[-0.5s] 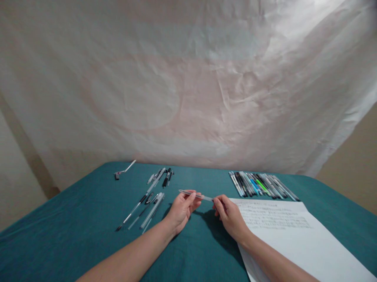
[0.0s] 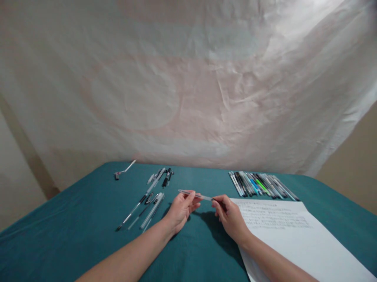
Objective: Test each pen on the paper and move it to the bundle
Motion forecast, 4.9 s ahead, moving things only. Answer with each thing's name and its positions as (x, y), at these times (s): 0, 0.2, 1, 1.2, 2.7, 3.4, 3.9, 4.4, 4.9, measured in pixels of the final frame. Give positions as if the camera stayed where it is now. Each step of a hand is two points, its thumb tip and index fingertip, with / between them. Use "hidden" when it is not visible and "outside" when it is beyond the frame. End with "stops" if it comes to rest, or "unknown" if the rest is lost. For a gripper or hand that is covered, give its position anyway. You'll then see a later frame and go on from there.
clear pen with black end: (197, 196) (198, 196) (198, 196) (198, 196) (198, 196) (199, 196) (200, 198) (211, 219) (272, 188)
left hand: (195, 193)/(194, 193) (196, 194)/(195, 194) (196, 194)/(194, 194) (196, 193)/(194, 193) (196, 193)/(196, 193) (196, 194)/(196, 193) (197, 194)/(197, 193) (216, 210)/(215, 219) (226, 236)/(227, 239)
right hand: (215, 202)/(213, 203) (216, 202)/(214, 207) (217, 199)/(214, 209) (216, 201)/(214, 208) (215, 201)/(214, 209) (215, 202)/(214, 211) (215, 203)/(214, 216) (215, 211)/(205, 201) (259, 188)/(254, 192)

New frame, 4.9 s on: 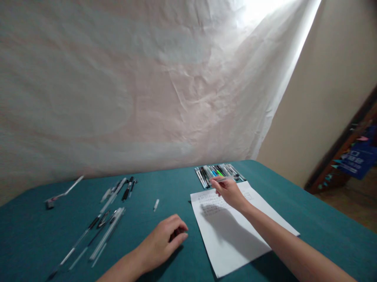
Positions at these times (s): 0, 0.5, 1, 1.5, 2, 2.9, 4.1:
clear pen with black end: (223, 179) (255, 198) (254, 199) (255, 198) (255, 198) (255, 199) (196, 225)
translucent pen cap: (156, 205) (156, 205) (156, 205) (156, 205) (156, 205) (156, 205) (168, 205)
left hand: (186, 236)/(189, 237) (207, 253)/(211, 228) (205, 254)/(211, 229) (206, 255)/(211, 229) (207, 254)/(212, 229) (207, 253)/(211, 229) (167, 200)/(165, 202)
right hand: (213, 182)/(211, 185) (242, 198)/(242, 201) (243, 201)/(245, 205) (243, 202)/(245, 206) (243, 202)/(245, 205) (244, 202)/(246, 206) (187, 226)/(185, 225)

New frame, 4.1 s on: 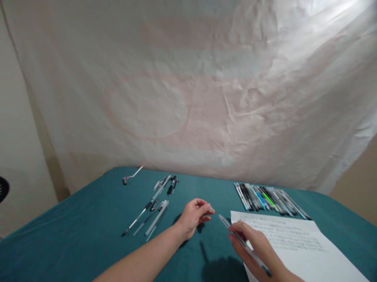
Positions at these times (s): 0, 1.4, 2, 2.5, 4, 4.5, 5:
clear pen with black end: (243, 243) (231, 232) (234, 240) (235, 242) (229, 242) (221, 217) (258, 190)
translucent pen cap: (211, 210) (214, 212) (218, 214) (219, 214) (219, 215) (203, 200) (244, 179)
left hand: (210, 204)/(207, 206) (213, 206)/(214, 208) (214, 206)/(218, 209) (215, 206)/(220, 209) (216, 208)/(216, 206) (205, 200)/(200, 194) (207, 202)/(202, 196)
right hand: (232, 240)/(230, 238) (228, 237)/(220, 233) (229, 240)/(221, 238) (230, 241)/(221, 239) (227, 240)/(218, 241) (227, 229)/(220, 221) (268, 200)/(265, 202)

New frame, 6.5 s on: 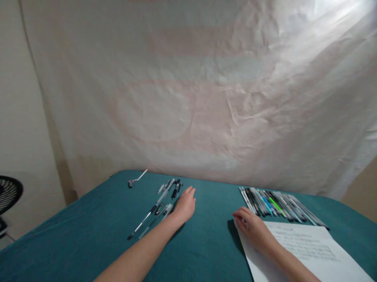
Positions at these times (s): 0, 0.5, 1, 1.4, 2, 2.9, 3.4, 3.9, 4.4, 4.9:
pen barrel with black grip: (176, 190) (182, 189) (189, 188) (195, 187) (224, 211) (221, 215) (221, 215) (217, 218) (221, 215) (221, 215)
black ink refill: hidden hidden hidden hidden hidden (222, 223) (232, 215) (240, 210) (244, 208) (245, 208)
left hand: (194, 199)/(196, 190) (186, 187)/(184, 183) (189, 187)/(188, 183) (199, 195)/(199, 194) (224, 224)/(233, 219) (222, 233)/(216, 235) (226, 226)/(223, 227) (218, 225)/(215, 219) (219, 217)/(222, 217) (220, 217)/(223, 216)
right hand: (238, 218)/(233, 218) (236, 222)/(230, 220) (237, 221)/(230, 221) (237, 222)/(230, 222) (238, 221)/(231, 222) (238, 222)/(231, 221) (234, 217)/(233, 220) (249, 207)/(244, 209) (254, 206)/(250, 208) (255, 207)/(251, 209)

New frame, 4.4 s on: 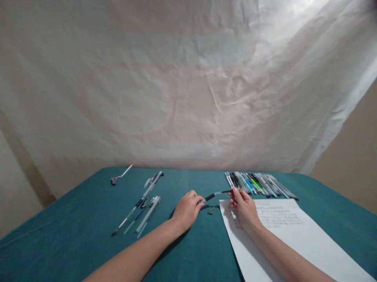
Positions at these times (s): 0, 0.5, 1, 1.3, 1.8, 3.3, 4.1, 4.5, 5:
small pen spring: (213, 207) (213, 207) (213, 207) hidden hidden (222, 193) (218, 192) stops
metal pen tip cone: (210, 213) (210, 213) (210, 213) (210, 213) (210, 213) (210, 213) (210, 213) (216, 204) (223, 193)
right hand: (235, 190)/(232, 191) (236, 190)/(233, 192) (221, 199)/(217, 199) (217, 208)/(208, 206) (215, 212)/(212, 211) (228, 195)/(224, 193) (222, 199)/(217, 198) (211, 215)/(205, 217) (227, 192)/(224, 188)

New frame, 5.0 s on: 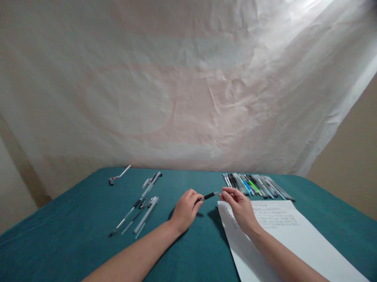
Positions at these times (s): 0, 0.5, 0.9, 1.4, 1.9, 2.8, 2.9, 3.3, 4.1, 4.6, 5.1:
metal pen tip cone: (221, 193) (218, 195) (218, 197) (218, 199) (220, 202) (219, 202) (218, 203) (219, 203) hidden hidden hidden
right hand: (225, 193)/(223, 189) (221, 196)/(218, 193) (221, 197)/(218, 194) (220, 199)/(218, 201) (220, 201)/(222, 210) (219, 202)/(219, 207) (220, 203)/(219, 207) (220, 204)/(218, 206) (220, 201)/(221, 214) (221, 206)/(222, 214) (220, 199)/(221, 214)

